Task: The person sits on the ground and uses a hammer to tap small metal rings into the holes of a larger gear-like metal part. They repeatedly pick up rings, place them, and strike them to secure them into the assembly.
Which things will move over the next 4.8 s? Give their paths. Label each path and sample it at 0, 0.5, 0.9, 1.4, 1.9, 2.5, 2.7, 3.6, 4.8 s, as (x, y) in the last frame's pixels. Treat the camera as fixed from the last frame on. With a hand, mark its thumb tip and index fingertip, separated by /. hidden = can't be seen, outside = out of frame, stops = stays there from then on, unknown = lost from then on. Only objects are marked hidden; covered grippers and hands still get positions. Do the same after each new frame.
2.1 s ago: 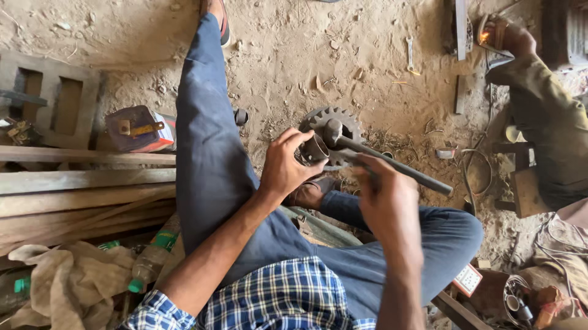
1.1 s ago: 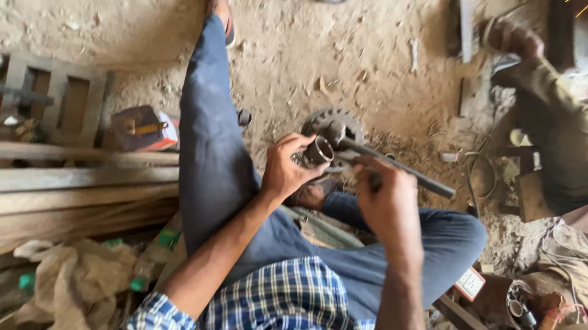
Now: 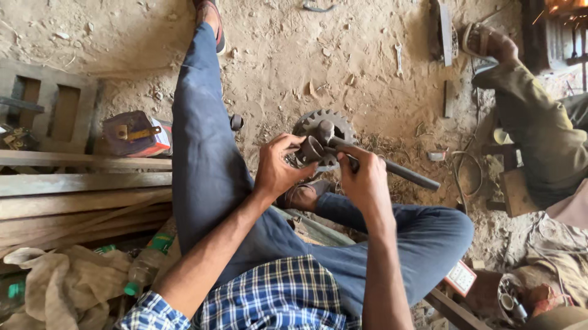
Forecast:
flat steel chisel: (344, 157) (352, 171) (368, 167) (339, 160) (339, 159) (361, 156) (364, 153) (348, 140) (344, 142)
left hand: (318, 162)/(308, 137) (317, 163)/(305, 131) (319, 165)/(304, 133) (317, 162)/(304, 138) (319, 162)/(310, 128) (317, 165)/(314, 134) (315, 163)/(315, 133) (316, 166)/(314, 137) (333, 170)/(318, 134)
right hand: (342, 151)/(342, 145) (353, 169)/(352, 160) (367, 165)/(366, 154) (340, 168)/(337, 147) (337, 164)/(336, 148) (358, 160)/(364, 156) (356, 157)/(365, 150) (353, 130)/(359, 130) (348, 133)/(354, 132)

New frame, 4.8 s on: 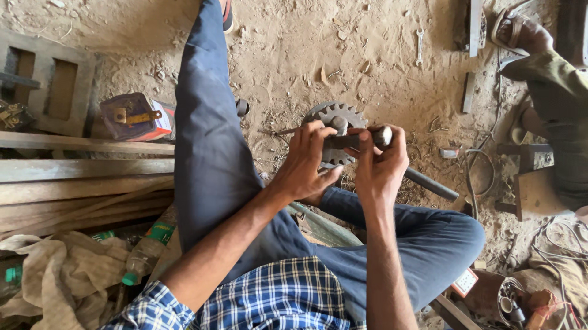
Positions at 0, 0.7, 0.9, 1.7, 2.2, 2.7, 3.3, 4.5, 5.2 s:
short metal ring: (323, 145) (323, 146) (320, 135) (316, 136) (316, 135) (315, 136) (316, 134) (307, 125) (322, 136)
flat steel chisel: (358, 140) (379, 153) (381, 160) (362, 128) (351, 124) (352, 120) (360, 115) (379, 157) (356, 151)
left hand: (343, 167)/(330, 129) (332, 158)/(330, 125) (328, 150)/(317, 118) (323, 150)/(316, 124) (321, 150)/(312, 123) (319, 151)/(310, 123) (317, 149)/(311, 123) (320, 138)/(303, 106) (331, 152)/(323, 114)
right hand: (364, 131)/(370, 130) (377, 153)/(402, 139) (375, 160)/(399, 160) (367, 127)/(380, 126) (353, 118)/(362, 113) (350, 117)/(360, 108) (360, 113)/(372, 105) (382, 160)/(396, 165) (355, 157)/(367, 155)

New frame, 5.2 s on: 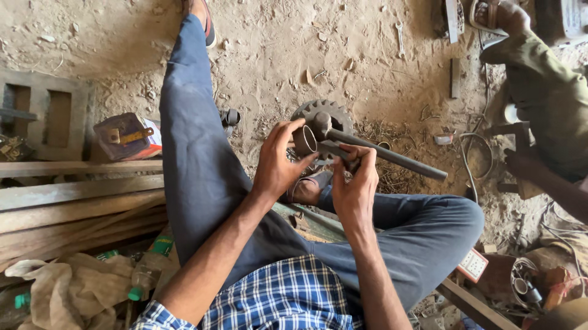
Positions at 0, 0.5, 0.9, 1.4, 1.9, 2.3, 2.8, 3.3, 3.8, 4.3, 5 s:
short metal ring: (305, 140) (298, 138) (299, 141) (302, 136) (303, 137) (306, 139) (296, 122) (290, 121) (293, 128) stops
flat steel chisel: (338, 151) (336, 150) (323, 153) (340, 147) (325, 146) (344, 149) (310, 197) (295, 207) hidden hidden hidden
ball-peen hammer: (372, 148) (372, 148) (372, 148) (372, 148) (372, 148) (372, 148) (372, 148) (372, 148) (372, 148) (372, 148) (362, 159)
left hand: (316, 155)/(303, 119) (308, 152)/(286, 109) (312, 155)/(290, 117) (312, 152)/(292, 121) (314, 154)/(292, 128) (314, 155)/(291, 129) (292, 133)/(287, 106) (294, 139)/(284, 101) (297, 145)/(291, 107) (300, 142)/(285, 113) (306, 139)/(291, 116)
right hand: (338, 156)/(349, 153) (334, 155)/(343, 149) (332, 166)/(332, 154) (338, 152)/(343, 142) (330, 154)/(337, 151) (343, 152)/(349, 148) (309, 196)/(322, 179) (294, 204)/(315, 172) (284, 226)/(293, 191) (336, 170)/(338, 161) (361, 171)/(365, 166)

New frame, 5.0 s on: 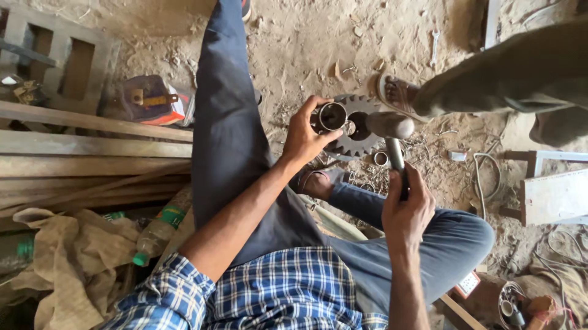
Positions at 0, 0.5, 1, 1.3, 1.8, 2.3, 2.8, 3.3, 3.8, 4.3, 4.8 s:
short metal ring: (332, 116) (334, 117) (333, 117) (309, 106) (327, 112) (373, 115) (342, 118) stops
ball-peen hammer: (397, 160) (385, 167) (385, 167) (381, 164) (395, 183) (404, 166) (412, 161) (405, 155) (394, 154) (404, 158) (386, 153)
left hand: (341, 131)/(331, 106) (343, 132)/(332, 106) (341, 131)/(330, 105) (325, 114)/(316, 89) (337, 122)/(334, 98) (378, 138)/(375, 99) (349, 134)/(338, 101) (349, 131)/(340, 100) (349, 138)/(340, 104) (345, 135)/(333, 90) (345, 135)/(335, 90)
right hand: (396, 172)/(398, 168) (380, 170)/(389, 159) (377, 173)/(385, 160) (375, 169)/(381, 155) (377, 183)/(391, 164) (377, 177)/(394, 150) (384, 173)/(397, 145) (382, 173)/(394, 143) (378, 174)/(388, 146) (385, 178)/(395, 146) (375, 181)/(384, 149)

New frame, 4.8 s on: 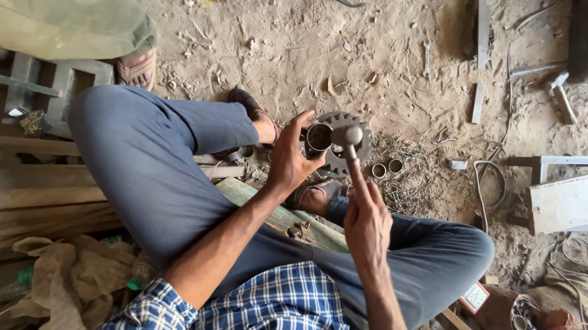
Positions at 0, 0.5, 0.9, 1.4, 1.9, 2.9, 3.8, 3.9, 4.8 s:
short metal ring: (319, 138) (321, 138) (319, 138) (324, 137) (327, 137) (325, 138) (327, 135) (326, 133) outside
ball-peen hammer: (356, 171) (368, 166) (353, 161) (353, 162) (365, 167) (369, 158) (354, 155) (354, 152) hidden
left hand: (326, 152)/(311, 110) (323, 152)/(310, 111) (324, 152)/(310, 110) (326, 154)/(315, 106) (331, 155)/(308, 103) (330, 150)/(309, 100) (332, 151)/(305, 104) (335, 144)/(306, 100) outside
right hand: (358, 197)/(363, 164) (364, 188)/(368, 155) (355, 186)/(359, 151) (353, 186)/(359, 152) (360, 184)/(370, 153) (365, 174)/(374, 144) (353, 176)/(358, 146) (358, 175)/(361, 145) (376, 167)/(383, 149)

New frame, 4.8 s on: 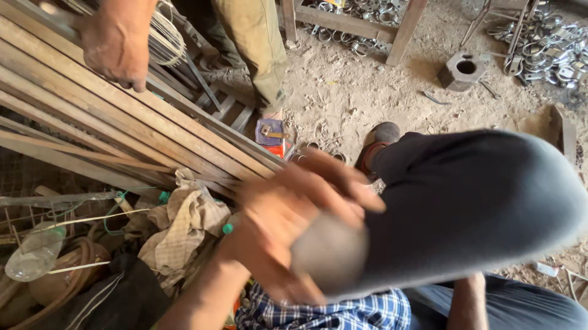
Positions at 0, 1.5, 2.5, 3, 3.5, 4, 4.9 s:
short metal ring: (329, 252) (328, 142) (426, 169) (409, 181) (401, 174) (405, 170) (406, 170)
ball-peen hammer: hidden (425, 237) (436, 212) (443, 212) (445, 204) (455, 202) (455, 204)
left hand: (310, 221)/(327, 162) (351, 141)/(347, 140) (420, 188)/(448, 151) (416, 170)/(409, 188) (412, 169)/(407, 180) (420, 169)/(414, 168) (417, 171)/(412, 167)
right hand: (451, 218)/(460, 205) (417, 246)/(428, 243) (436, 236)/(453, 228) (435, 242)/(469, 223) (442, 236)/(453, 196) (448, 227)/(459, 194) (439, 230)/(459, 198)

